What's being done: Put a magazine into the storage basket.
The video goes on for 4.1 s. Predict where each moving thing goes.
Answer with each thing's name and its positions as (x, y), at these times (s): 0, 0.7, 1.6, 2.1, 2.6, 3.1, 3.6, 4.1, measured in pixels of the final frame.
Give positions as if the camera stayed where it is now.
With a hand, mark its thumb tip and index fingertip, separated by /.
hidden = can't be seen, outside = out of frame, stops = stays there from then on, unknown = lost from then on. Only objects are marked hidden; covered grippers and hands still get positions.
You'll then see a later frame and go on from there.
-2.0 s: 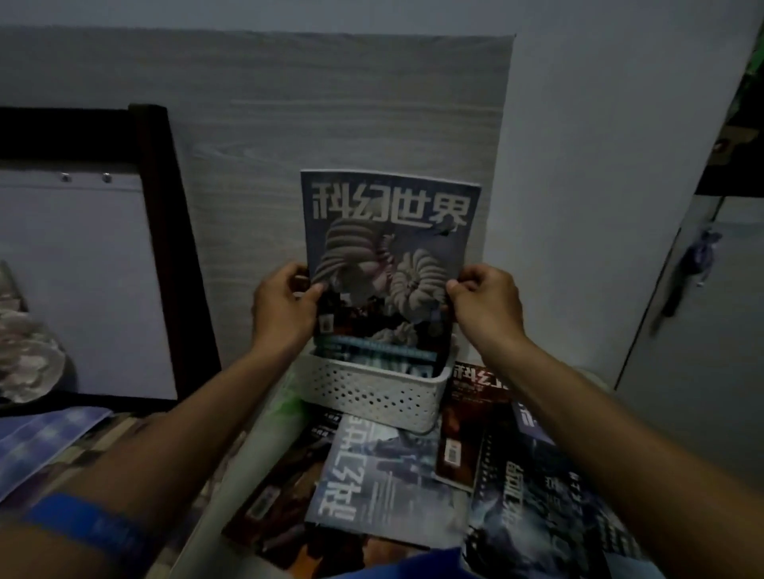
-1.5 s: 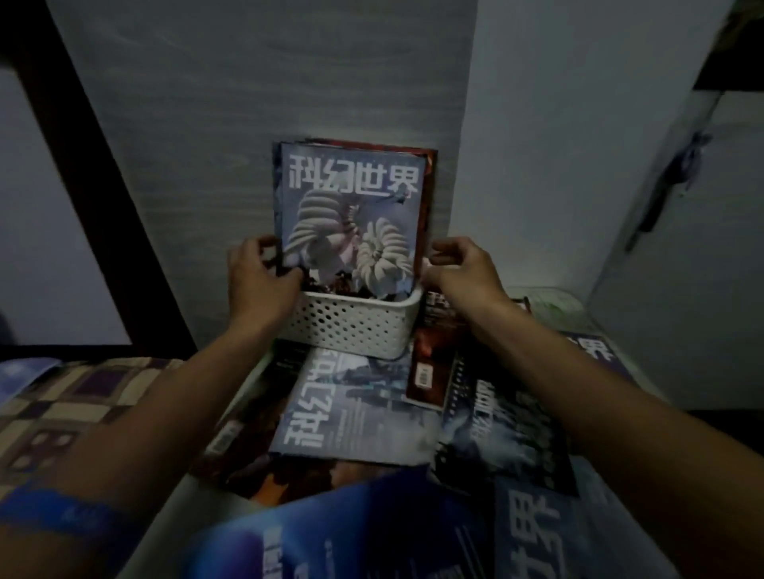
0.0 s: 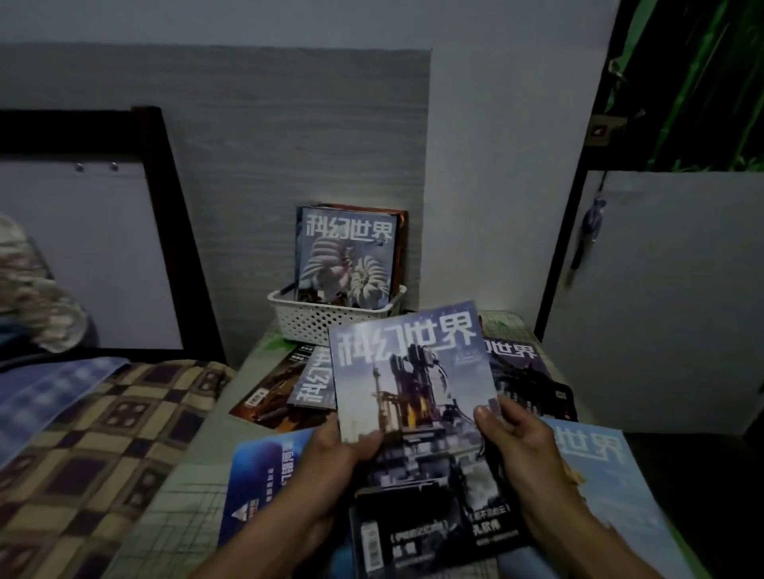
magazine with rocket launch pad cover: (424, 436) (354, 315) (339, 261) (353, 266) stops
light blue magazine with orange robot cover: (609, 501) (609, 501) (609, 501) (609, 501) (553, 516) (383, 338) (359, 250) (344, 263)
left hand: (381, 439)/(388, 419) (289, 348)/(300, 330) (304, 295)/(293, 278) (471, 430)/(469, 428) (521, 463)/(516, 426) (331, 317)/(331, 303) (286, 288)/(285, 272) (300, 288)/(292, 292)
right hand: (473, 410)/(483, 386) (405, 337)/(392, 327) (378, 287)/(389, 278) (541, 416)/(546, 406) (549, 443)/(578, 453) (428, 346)/(419, 329) (399, 275)/(393, 267) (381, 277)/(381, 277)

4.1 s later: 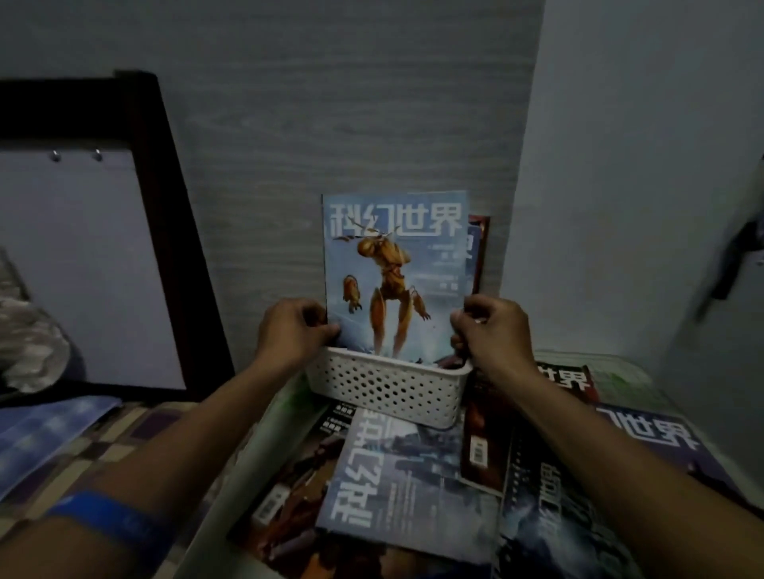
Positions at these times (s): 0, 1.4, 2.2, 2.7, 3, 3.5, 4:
light blue magazine with orange robot cover: (395, 286) (414, 359) (414, 359) hidden hidden hidden hidden
dark magazine with creature and figure cover: (573, 519) (538, 424) (412, 235) (399, 307) stops
black and brown magazine with armored mech cover: (292, 507) (292, 507) (292, 507) (292, 507) (292, 507) outside outside
left hand: (337, 326)/(327, 333) (513, 475)/(491, 406) (335, 246)/(343, 224) (337, 349)/(319, 328) (364, 450)/(322, 432) (344, 506)/(335, 506) (321, 563)/(320, 538)
right hand: (454, 314)/(454, 314) outside (485, 250)/(483, 250) (482, 329)/(492, 327) (499, 447)/(503, 406) (501, 537)/(503, 454) outside

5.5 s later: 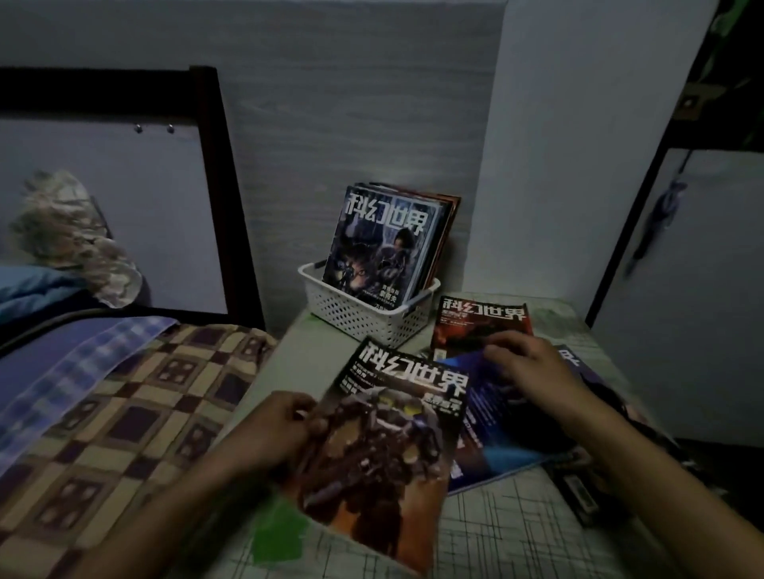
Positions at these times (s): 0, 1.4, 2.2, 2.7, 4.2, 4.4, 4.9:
dark magazine with creature and figure cover: (377, 253) (378, 249) (377, 243) (381, 238) (381, 238) (381, 238) hidden
black and brown magazine with armored mech cover: (380, 448) (397, 369) (397, 369) (397, 369) (375, 192) (377, 239) (377, 241)
magazine with blue back and black sphere cover: (507, 418) (474, 334) (474, 334) (474, 334) (474, 334) (474, 334) (456, 404)
white perforated storage basket: (364, 314) (364, 314) (364, 314) (375, 299) stops
bunch of magazines with blue and red covers: (445, 227) (401, 185) (387, 179) (397, 177) stops
left hand: (324, 416)/(326, 418) (363, 246)/(355, 233) (362, 247)/(346, 225) (338, 287)/(328, 265) (326, 174)/(328, 166) (333, 224)/(332, 222) (421, 387)/(411, 367)
right hand: (483, 349)/(476, 345) (403, 259)/(429, 218) (394, 250)/(418, 228) (453, 180)/(472, 162) (423, 186)/(429, 182) (415, 237)/(421, 238) (496, 396)/(492, 379)

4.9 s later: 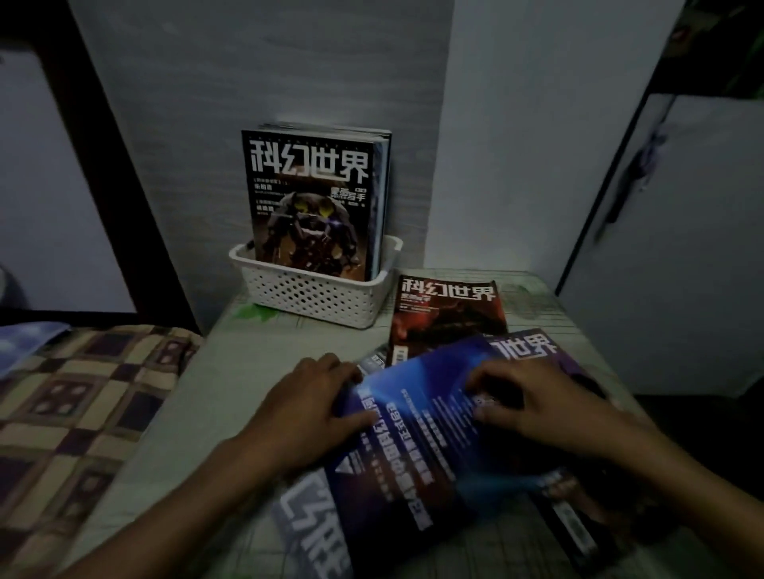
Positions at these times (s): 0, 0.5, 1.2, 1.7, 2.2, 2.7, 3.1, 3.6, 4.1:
magazine with blue back and black sphere cover: (424, 442) (437, 538) (280, 87) (311, 211) (306, 213) (306, 213) (306, 213) (306, 213) hidden
gray-blue magazine with spacecraft cover: (313, 519) (313, 519) (313, 519) (313, 519) (359, 476) (399, 543) (412, 542) (313, 382) (306, 113)
left hand: (379, 409)/(366, 379) (379, 425)/(401, 396) (205, 77)/(209, 35) (268, 218)/(249, 210) (333, 420)/(315, 406) (335, 500)/(362, 455) (262, 436)/(286, 386) (263, 415)/(276, 395) (219, 92)/(218, 45)
right hand: (473, 413)/(466, 390) outside/(458, 530) (371, 132)/(375, 108) (353, 233)/(372, 221) (415, 460)/(400, 435) outside outside/(466, 552) (332, 464)/(383, 331) (389, 115)/(375, 126)

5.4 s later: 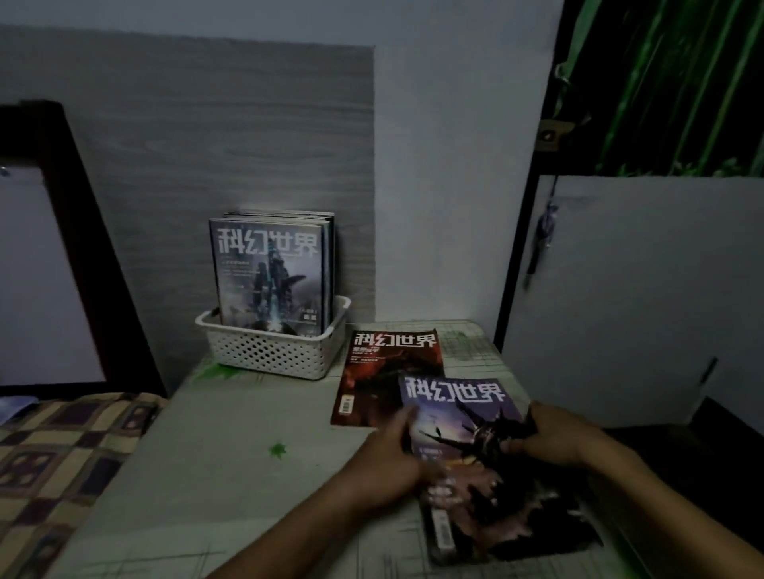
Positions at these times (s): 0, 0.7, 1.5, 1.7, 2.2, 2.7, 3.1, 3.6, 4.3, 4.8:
purple magazine with spiked crown cover: (489, 466) (286, 299) (237, 276) (239, 274) (241, 275) (241, 275) (241, 275) (241, 275) hidden hidden
red magazine with dark figure cover: (384, 376) (384, 376) (384, 376) (384, 376) (387, 377) (386, 436) (376, 497) (295, 367) (272, 279) (274, 291)
left hand: (447, 461)/(427, 409) (248, 316)/(257, 290) (226, 296)/(229, 288) (228, 298)/(222, 296) (302, 404)/(296, 380) (335, 434)/(334, 427) (346, 491)/(350, 471) (229, 384)/(233, 353) (230, 294)/(229, 275) (236, 329)/(215, 305)
right hand: (497, 442)/(514, 420) (372, 315)/(365, 306) (308, 283)/(310, 281) (316, 289)/(320, 292) (327, 363)/(339, 336) (383, 486)/(389, 440) (410, 515)/(406, 495) (352, 399)/(334, 386) (310, 294)/(317, 285) (316, 321)/(327, 299)

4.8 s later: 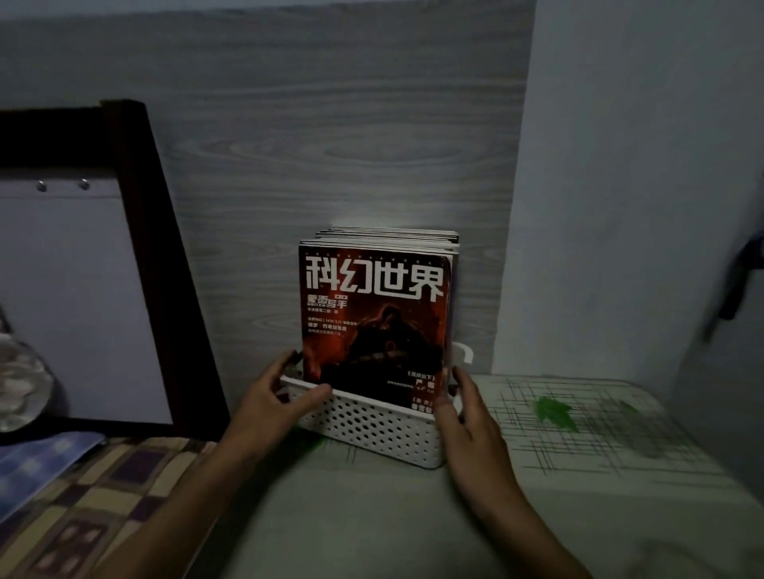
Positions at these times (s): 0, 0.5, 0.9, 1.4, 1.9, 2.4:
red magazine with dark figure cover: (375, 334) (402, 325) stops
white perforated storage basket: (372, 426) (400, 409) stops
left hand: (328, 391)/(299, 348) (367, 392)/(342, 348) (377, 349)/(356, 298) (376, 369)/(367, 311) (375, 372)/(366, 316) (376, 367)/(347, 309)
right hand: (439, 388)/(450, 353) (471, 352)/(467, 332) (417, 340)/(441, 292) (413, 330)/(438, 280) (422, 340)/(444, 287) (424, 363)/(443, 311)

